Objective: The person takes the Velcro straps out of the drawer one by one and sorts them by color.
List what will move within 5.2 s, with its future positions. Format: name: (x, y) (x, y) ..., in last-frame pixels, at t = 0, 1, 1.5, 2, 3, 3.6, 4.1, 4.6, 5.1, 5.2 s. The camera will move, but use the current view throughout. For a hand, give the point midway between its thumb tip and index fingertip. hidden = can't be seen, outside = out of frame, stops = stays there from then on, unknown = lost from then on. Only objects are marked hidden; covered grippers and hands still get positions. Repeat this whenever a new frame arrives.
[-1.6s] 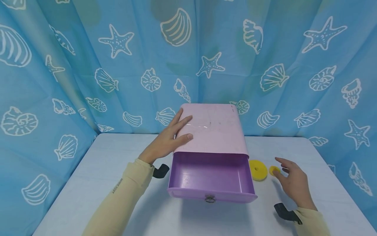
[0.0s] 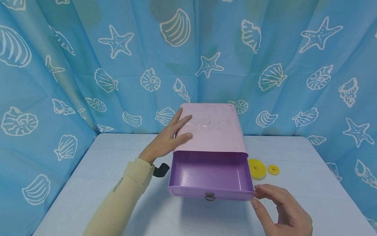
purple plastic drawer: (211, 182) (211, 182) (211, 182) (211, 181) (211, 177) (211, 171) (211, 168) (210, 163) (210, 159) (210, 158)
right hand: (254, 189) (219, 202) (213, 202) (211, 200) (212, 194) (213, 185) (212, 180) (212, 173) (212, 167) (212, 166)

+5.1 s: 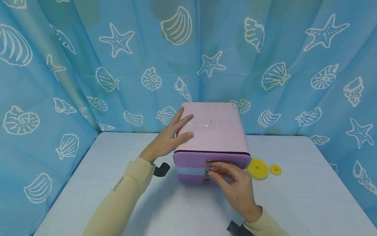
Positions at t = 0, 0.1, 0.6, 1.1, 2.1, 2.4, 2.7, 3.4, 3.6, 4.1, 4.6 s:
blue plastic drawer: (199, 171) (199, 171) (199, 171) (199, 171) (199, 171) (208, 168) (208, 169) (208, 169) (209, 171) (209, 177) (209, 183)
right hand: (213, 168) (213, 167) (213, 163) (214, 164) (212, 175) (210, 175) (208, 175) (211, 174) (211, 177) (210, 187) (211, 194)

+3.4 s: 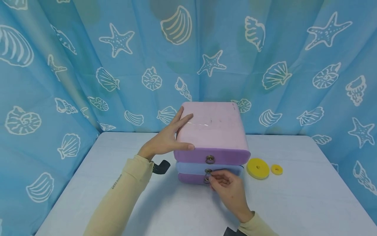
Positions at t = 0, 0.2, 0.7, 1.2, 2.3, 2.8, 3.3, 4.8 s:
blue plastic drawer: (208, 170) (208, 172) (209, 177) (209, 183) (209, 189) stops
right hand: (212, 174) (211, 177) (211, 187) (211, 194) (210, 210) (212, 211) (223, 208) (222, 179)

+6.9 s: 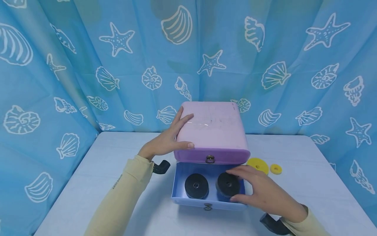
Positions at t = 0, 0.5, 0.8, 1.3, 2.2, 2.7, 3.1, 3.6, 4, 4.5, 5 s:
smaller black Velcro roll: (228, 184) (244, 182) (252, 183) (258, 181) (259, 181) (259, 183) (260, 185) stops
right hand: (228, 181) (243, 180) (250, 179) (256, 180) (258, 179) (259, 181) (259, 183) (258, 186) (258, 187) (260, 179) (245, 175)

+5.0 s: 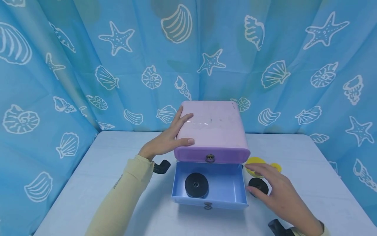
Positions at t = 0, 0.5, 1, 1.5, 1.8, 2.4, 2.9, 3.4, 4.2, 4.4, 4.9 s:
larger black Velcro roll: (196, 186) (196, 186) (196, 186) (196, 186) (196, 186) (197, 185) (197, 184) (197, 182) (209, 180) (215, 181) (236, 182)
right hand: (246, 174) (230, 175) (215, 176) (204, 178) (201, 179) (199, 182) (198, 182) (198, 180) (210, 178) (216, 178) (234, 178)

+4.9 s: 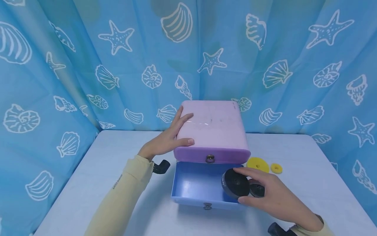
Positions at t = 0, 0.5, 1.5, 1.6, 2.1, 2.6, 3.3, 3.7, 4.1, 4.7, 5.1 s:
larger black Velcro roll: (236, 184) (251, 184) (272, 185) (273, 185) (279, 185) stops
right hand: (234, 179) (250, 182) (271, 183) (272, 183) (278, 183) (281, 184) (280, 184) (280, 185) (279, 184) (274, 178) (263, 182)

